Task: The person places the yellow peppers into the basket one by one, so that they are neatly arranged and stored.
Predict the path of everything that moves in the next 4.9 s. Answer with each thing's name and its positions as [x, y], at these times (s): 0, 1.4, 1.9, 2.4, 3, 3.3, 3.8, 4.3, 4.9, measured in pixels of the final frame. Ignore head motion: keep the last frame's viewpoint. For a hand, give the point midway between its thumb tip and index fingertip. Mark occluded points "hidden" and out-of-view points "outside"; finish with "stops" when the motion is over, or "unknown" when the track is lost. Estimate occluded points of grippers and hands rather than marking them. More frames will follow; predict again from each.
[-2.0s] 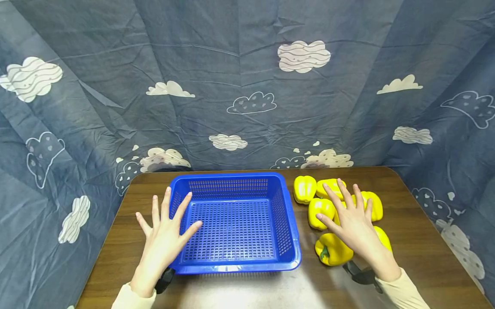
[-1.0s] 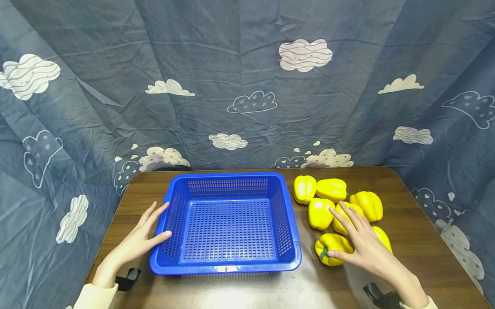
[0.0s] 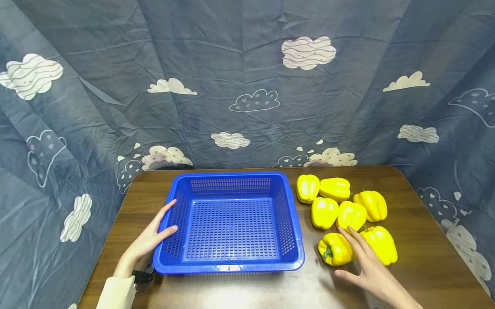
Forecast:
yellow bell pepper: [336, 249] [330, 251] [331, 249] [330, 227] [276, 203] [243, 195] [216, 193] [203, 195] [198, 200]
right hand: [342, 248] [342, 250] [340, 249] [338, 225] [285, 201] [252, 194] [225, 191] [212, 193] [206, 200]

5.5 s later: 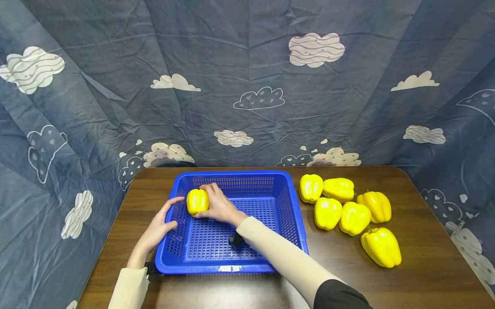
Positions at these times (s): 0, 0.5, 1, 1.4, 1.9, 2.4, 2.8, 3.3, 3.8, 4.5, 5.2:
right hand: [205, 201] [207, 199] [219, 188] [249, 182] [281, 186] [314, 196] [331, 203] [338, 209] [339, 212] [335, 213] [336, 207]

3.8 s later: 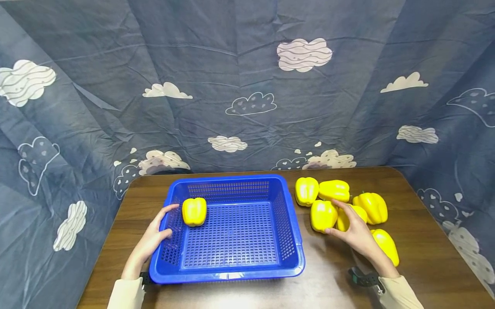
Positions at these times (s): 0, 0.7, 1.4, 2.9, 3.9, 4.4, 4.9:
yellow bell pepper: [323, 215] [322, 216] [321, 211] [254, 192] [221, 197] [216, 203] [217, 209]
right hand: [334, 214] [330, 216] [331, 210] [265, 190] [230, 194] [226, 200] [226, 206]

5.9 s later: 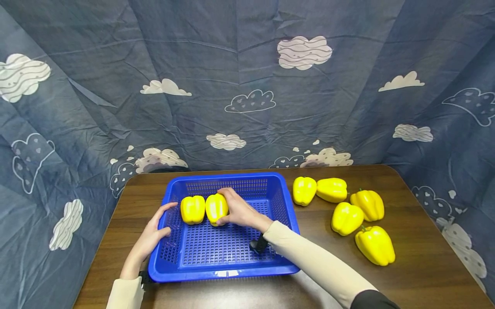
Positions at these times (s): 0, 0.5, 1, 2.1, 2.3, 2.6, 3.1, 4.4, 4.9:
yellow bell pepper: [304, 191] [304, 191] [304, 191] [304, 191] [304, 191] [304, 191] [304, 190] [309, 182] [306, 177]
right hand: [225, 206] [232, 193] [254, 182] [302, 181] [307, 183] [312, 185] [312, 187] [320, 181] [315, 176]

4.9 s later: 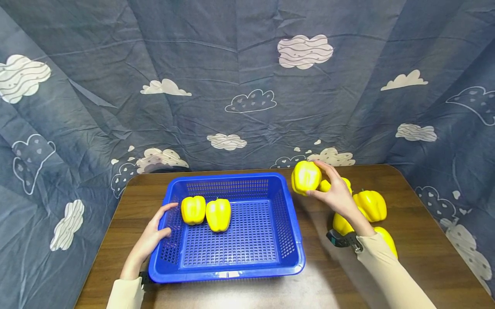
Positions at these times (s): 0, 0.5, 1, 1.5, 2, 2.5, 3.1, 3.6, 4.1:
yellow bell pepper: [306, 178] [285, 180] [265, 186] [251, 192] [242, 199] [242, 207] [241, 209] stops
right hand: [317, 176] [296, 179] [277, 183] [262, 190] [253, 196] [252, 204] [251, 206] [252, 206] [254, 201]

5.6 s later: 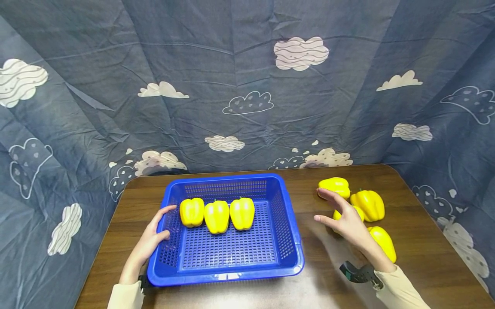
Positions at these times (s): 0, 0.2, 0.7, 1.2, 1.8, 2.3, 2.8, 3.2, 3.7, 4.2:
yellow bell pepper: [346, 218] [346, 218] [346, 218] [346, 218] [341, 219] [339, 217] [330, 205] [312, 199] [280, 200] [253, 206]
right hand: [322, 201] [335, 205] [358, 210] [358, 213] [349, 218] [347, 216] [339, 205] [323, 199] [291, 198] [263, 204]

